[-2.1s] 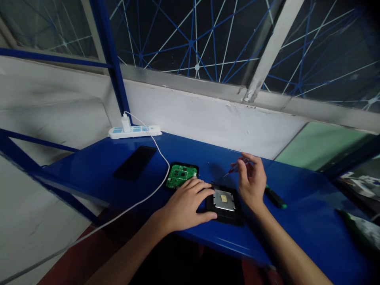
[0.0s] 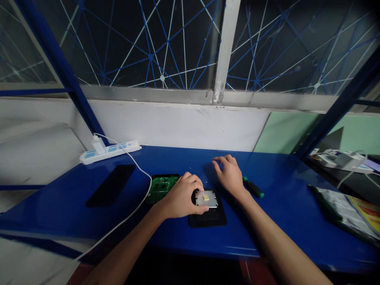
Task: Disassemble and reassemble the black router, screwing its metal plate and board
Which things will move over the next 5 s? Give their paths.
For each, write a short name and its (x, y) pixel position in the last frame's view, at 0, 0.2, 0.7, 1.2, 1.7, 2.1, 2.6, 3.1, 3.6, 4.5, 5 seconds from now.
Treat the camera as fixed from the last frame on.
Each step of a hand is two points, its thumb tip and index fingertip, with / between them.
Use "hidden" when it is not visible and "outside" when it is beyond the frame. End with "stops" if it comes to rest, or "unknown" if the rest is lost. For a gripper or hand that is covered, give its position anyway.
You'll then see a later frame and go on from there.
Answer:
silver metal plate with yellow pad: (206, 199) (202, 184) (203, 170) stops
left hand: (206, 210)/(200, 198) (201, 194)/(202, 181) (204, 177)/(204, 164) (201, 181)/(203, 165) (200, 180)/(203, 167) (199, 179)/(202, 165) (199, 179)/(201, 165) (202, 179)/(204, 166) (208, 182)/(204, 165) (203, 182)/(202, 165) (199, 181)/(197, 165)
right hand: (214, 162)/(213, 160) (209, 164)/(207, 164) (205, 178)/(204, 161) (205, 181)/(202, 167) (206, 181)/(203, 165) (207, 180)/(205, 164) (207, 181)/(206, 165) (206, 183)/(205, 166) (203, 188)/(205, 160) (206, 179)/(206, 164) (206, 180)/(205, 163)

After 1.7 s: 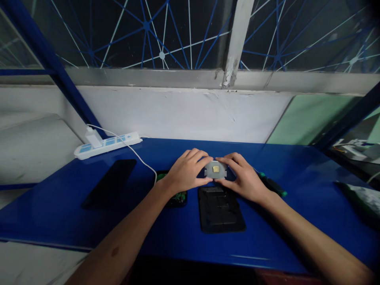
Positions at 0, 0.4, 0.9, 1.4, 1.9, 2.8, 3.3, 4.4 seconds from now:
left hand: (211, 177)/(214, 162) (210, 176)/(213, 160) (209, 176)/(212, 160) (213, 176)/(216, 161) (221, 179)/(216, 160) (215, 180)/(214, 160) (209, 177)/(207, 160) (212, 179)/(213, 163)
right hand: (219, 178)/(215, 160) (220, 177)/(216, 158) (220, 178)/(218, 160) (219, 180)/(217, 161) (216, 186)/(217, 155) (218, 176)/(217, 158) (218, 176)/(217, 158) (216, 182)/(215, 162)

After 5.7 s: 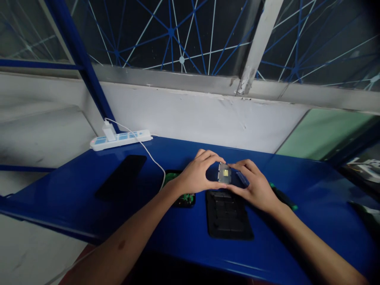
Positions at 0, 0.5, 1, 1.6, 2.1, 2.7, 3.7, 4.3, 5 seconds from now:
silver metal plate with yellow pad: (224, 173) (223, 172) (222, 175) (228, 194) (228, 208) stops
small screwdriver with red and clear blue handle: (240, 177) (240, 177) (240, 177) (240, 177) (240, 177) (243, 169) (256, 161) (246, 168) (233, 173)
left hand: (227, 187)/(226, 166) (219, 183)/(222, 164) (219, 184)/(223, 168) (230, 211)/(225, 191) (228, 228)/(224, 203) (227, 227)/(223, 203) (221, 198)/(220, 189) (212, 240)/(215, 199) (223, 247)/(216, 201)
right hand: (228, 184)/(228, 166) (229, 182)/(229, 164) (227, 185)/(228, 167) (236, 168)/(238, 164) (240, 174)/(239, 169) (240, 170)/(238, 163) (246, 160)/(245, 147) (240, 168)/(244, 158) (234, 171)/(240, 163)

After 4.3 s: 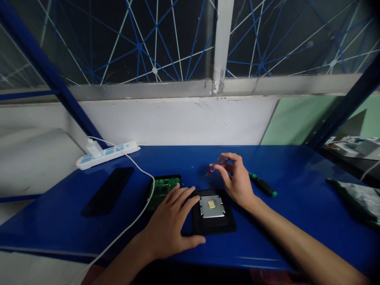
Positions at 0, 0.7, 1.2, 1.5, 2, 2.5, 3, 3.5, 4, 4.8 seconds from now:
small screwdriver with red and clear blue handle: (216, 166) (206, 172) (215, 171) (221, 178) (222, 177) stops
left hand: (199, 240)/(199, 199) (208, 244)/(201, 201) (207, 243)/(200, 201) (206, 242)/(200, 201) (206, 242)/(200, 201) (206, 241)/(200, 201) (232, 239)/(221, 199) (230, 230)/(219, 198) (229, 229)/(222, 200) (227, 227)/(219, 201)
right hand: (217, 166)/(220, 156) (212, 170)/(219, 160) (225, 159)/(227, 150) (222, 158)/(224, 155) (225, 158)/(226, 155) stops

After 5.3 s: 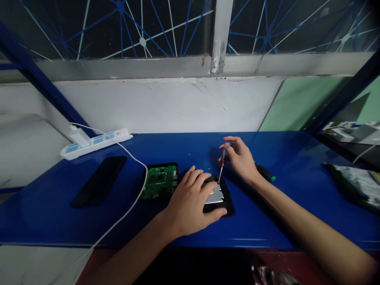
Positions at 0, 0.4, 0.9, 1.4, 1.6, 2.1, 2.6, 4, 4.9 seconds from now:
left hand: (225, 211)/(218, 186) (225, 211)/(220, 186) (225, 209)/(220, 188) (224, 209)/(220, 187) (224, 209)/(220, 187) (224, 209)/(219, 187) (225, 209)/(219, 187) (224, 206)/(218, 182) (210, 224)/(198, 179)
right hand: (224, 145)/(224, 140) (224, 145)/(224, 140) (225, 145)/(225, 139) (226, 144)/(226, 138) (224, 146)/(224, 139) (224, 146)/(224, 139) (224, 146)/(224, 140) (218, 159)/(216, 147) (227, 155)/(222, 144)

